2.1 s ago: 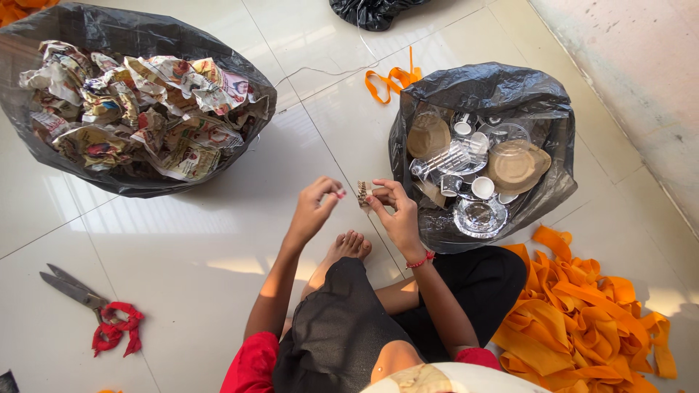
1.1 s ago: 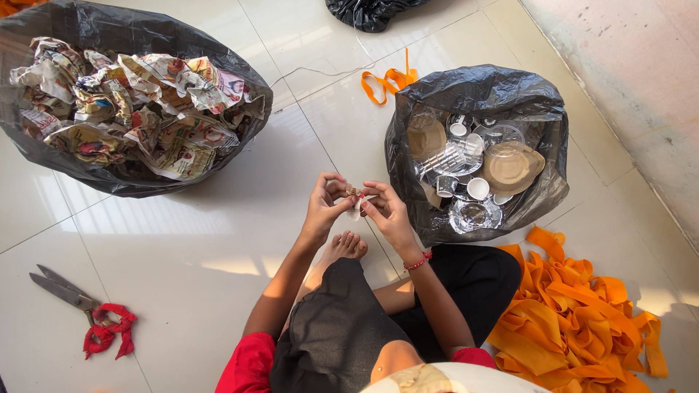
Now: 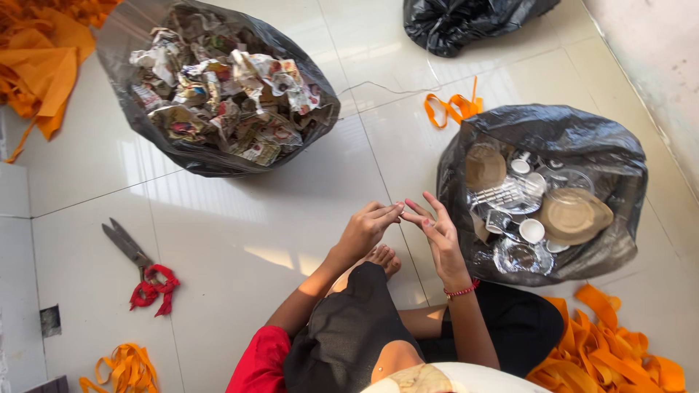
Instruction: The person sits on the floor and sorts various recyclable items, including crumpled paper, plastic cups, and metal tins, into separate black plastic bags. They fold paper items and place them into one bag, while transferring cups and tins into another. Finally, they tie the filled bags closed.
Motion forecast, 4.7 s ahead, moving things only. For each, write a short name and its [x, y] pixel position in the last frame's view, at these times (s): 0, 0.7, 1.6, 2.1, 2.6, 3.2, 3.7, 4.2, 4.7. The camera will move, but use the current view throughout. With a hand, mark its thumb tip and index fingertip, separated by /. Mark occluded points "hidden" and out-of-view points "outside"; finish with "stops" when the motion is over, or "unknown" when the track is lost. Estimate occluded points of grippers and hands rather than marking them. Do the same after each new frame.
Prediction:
small newspaper scrap: [393, 211] [312, 191] hidden hidden hidden hidden hidden hidden hidden
black bag of cups and foil tins: [542, 194] [542, 194] [542, 194] [554, 188] [629, 165] stops
tangled thin orange fabric strip: [454, 107] [454, 107] [454, 107] [454, 107] [454, 107] [474, 89] [474, 101] [522, 243] hidden
white string: [401, 92] [401, 92] [401, 92] [401, 92] [401, 92] [401, 92] [410, 49] [410, 138] [459, 173]
empty black plastic bag: [470, 20] [470, 20] [470, 20] [470, 20] [470, 20] [470, 20] [470, 20] [468, 22] [493, 48]
left hand: [391, 222]/[402, 204] [322, 181]/[321, 180] [236, 103]/[228, 100] [381, 205]/[379, 202] [390, 190]/[385, 181] [385, 93]/[369, 72] [355, 88]/[357, 76] [389, 179]/[395, 177] [435, 225]/[450, 228]
right hand: [425, 218]/[425, 192] [380, 215]/[382, 190] [392, 201]/[393, 184] [431, 201]/[441, 183] [499, 185]/[513, 176] [467, 80]/[488, 76] [432, 120]/[457, 96] [524, 249]/[514, 235] [533, 241]/[549, 224]

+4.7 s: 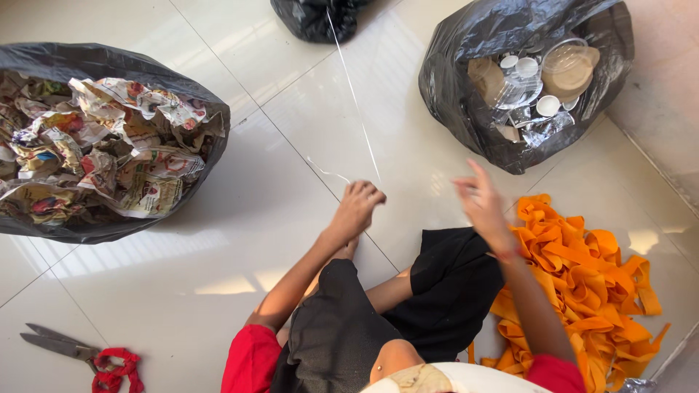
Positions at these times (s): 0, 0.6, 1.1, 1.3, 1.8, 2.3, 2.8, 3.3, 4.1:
white string: [368, 147] [384, 188] [405, 193] [412, 194] [401, 186] [419, 156] [430, 158] [409, 166] [418, 155]
empty black plastic bag: [319, 16] [353, 39] [353, 72] [346, 84] [341, 115] [340, 115] [335, 114] [334, 117] [335, 122]
left hand: [368, 204]/[382, 202] [330, 168]/[329, 158] [358, 125]/[361, 122] [339, 141]/[345, 134] [345, 170]/[351, 162] [345, 181]/[346, 163] [352, 180]/[351, 175] [354, 180]/[344, 186] [366, 201]/[361, 177]
right hand: [460, 187]/[470, 164] [390, 141]/[399, 127] [411, 181]/[420, 164] [419, 180]/[428, 162] [425, 181]/[429, 165] [377, 180]/[382, 152] [376, 179]/[380, 163] [366, 197]/[380, 175] [378, 190]/[389, 172]

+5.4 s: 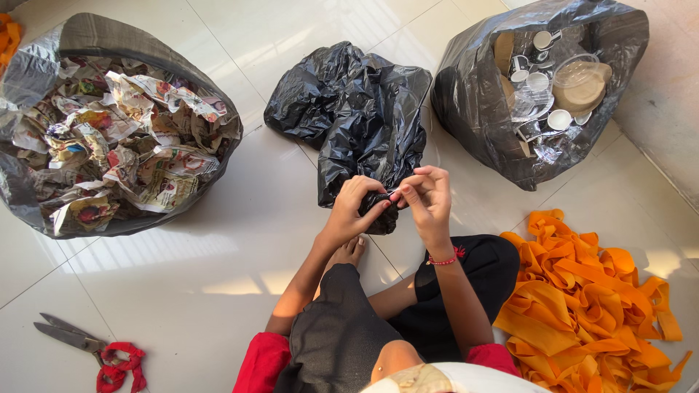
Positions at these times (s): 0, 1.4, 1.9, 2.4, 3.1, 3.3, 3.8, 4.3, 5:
white string: [410, 183] [447, 176] [449, 176] [447, 181] [393, 133] [369, 111] [260, 15] stops
empty black plastic bag: [354, 127] [359, 128] [358, 129] [364, 124] [330, 82] [309, 58] [319, 144] [319, 149] [320, 129]
left hand: [386, 206]/[381, 191] [385, 209]/[388, 193] [379, 209]/[390, 191] [305, 116]/[268, 91] unknown
right hand: [406, 186]/[418, 171] [398, 211]/[417, 200] [407, 212]/[429, 206] [417, 223]/[419, 199] [397, 108]/[418, 75] [425, 166]/[419, 139] [370, 170]/[384, 155] [353, 214]/[355, 198] [342, 103]/[355, 78]

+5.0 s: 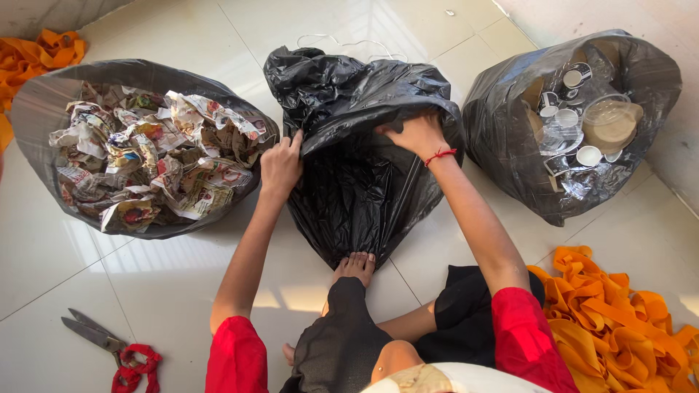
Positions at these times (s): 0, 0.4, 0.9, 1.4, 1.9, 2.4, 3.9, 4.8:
empty black plastic bag: [358, 153] [356, 152] [368, 152] [371, 149] [378, 166] [382, 170] [354, 175] [352, 181]
left hand: [308, 161]/[297, 128] [299, 127]/[305, 114] [294, 128]/[295, 115] [314, 143]/[312, 138] [301, 107]/[311, 104] [311, 99]/[334, 111] [384, 162]/[385, 142] [373, 158]/[371, 154]
right hand: [382, 130]/[394, 108] [344, 170]/[334, 151] [387, 141]/[390, 120] [400, 135]/[401, 104] [434, 158]/[428, 117] [441, 105]/[446, 94] [439, 124]/[422, 123] [397, 161]/[405, 160]

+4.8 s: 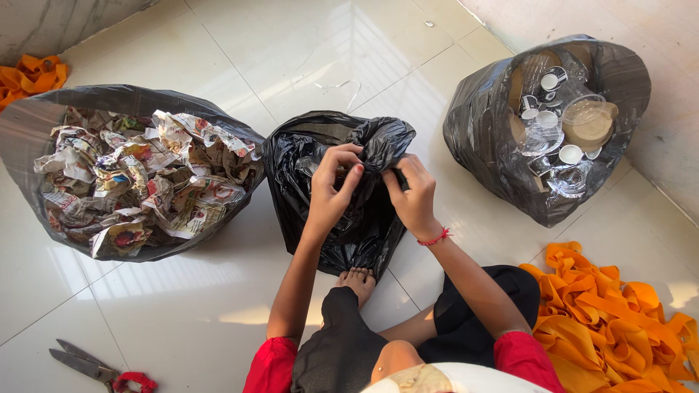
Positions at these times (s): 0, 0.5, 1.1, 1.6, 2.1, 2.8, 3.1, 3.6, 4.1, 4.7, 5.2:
empty black plastic bag: [341, 191] [337, 187] [346, 188] [348, 190] [341, 194] [345, 193] [347, 193] [348, 193] [347, 192] [360, 195] [358, 188]
left hand: [360, 167]/[358, 164] [370, 187]/[365, 181] [380, 192]/[361, 153] [379, 194]/[356, 146] [377, 192]/[364, 173] [356, 185]/[362, 179] [348, 181]/[355, 175] [351, 177]/[358, 172] [352, 173]/[356, 168] [323, 141]/[307, 119] [318, 123]/[302, 111]
right hand: [384, 169]/[392, 168] [395, 175]/[398, 166] [411, 175]/[405, 159] [432, 178]/[429, 160] [392, 173]/[399, 170] [397, 176]/[393, 179] [394, 181]/[392, 189] [393, 190]/[393, 200] [391, 186]/[391, 194] [343, 223]/[346, 202] [318, 203]/[321, 187]

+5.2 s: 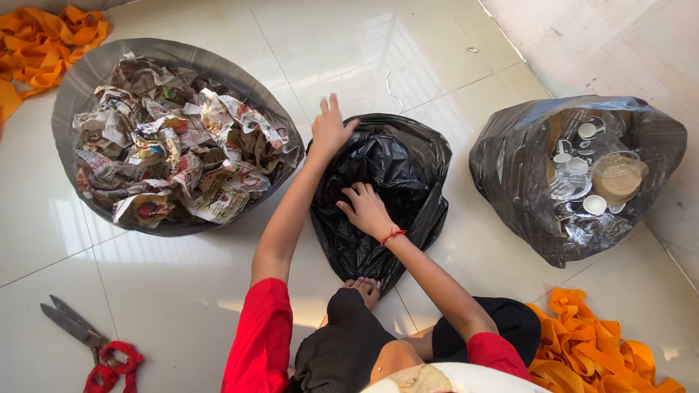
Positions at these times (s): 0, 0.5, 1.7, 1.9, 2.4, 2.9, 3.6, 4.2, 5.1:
black bag of cups and foil tins: [575, 177] [575, 177] [575, 177] [575, 177] [575, 177] [575, 177] [575, 177] [575, 177] [591, 160]
empty black plastic bag: [379, 200] [392, 192] [480, 163] [447, 153] [392, 135] [383, 108] [425, 96] [461, 43] [430, 38]
left hand: [351, 128]/[336, 114] [358, 95]/[354, 98] [378, 229]/[397, 228] [381, 173]/[396, 161] [338, 130]/[356, 111] [354, 162]/[368, 150] [403, 128]/[412, 124] [457, 84]/[490, 46] [450, 134]/[480, 92]
right hand: [338, 208]/[343, 193] [338, 204]/[342, 181] [354, 170]/[357, 147] [342, 168]/[344, 148] [375, 193]/[376, 178] [440, 220]/[464, 193] [465, 255]/[477, 240] [527, 219]/[566, 212] [484, 185]/[490, 186]

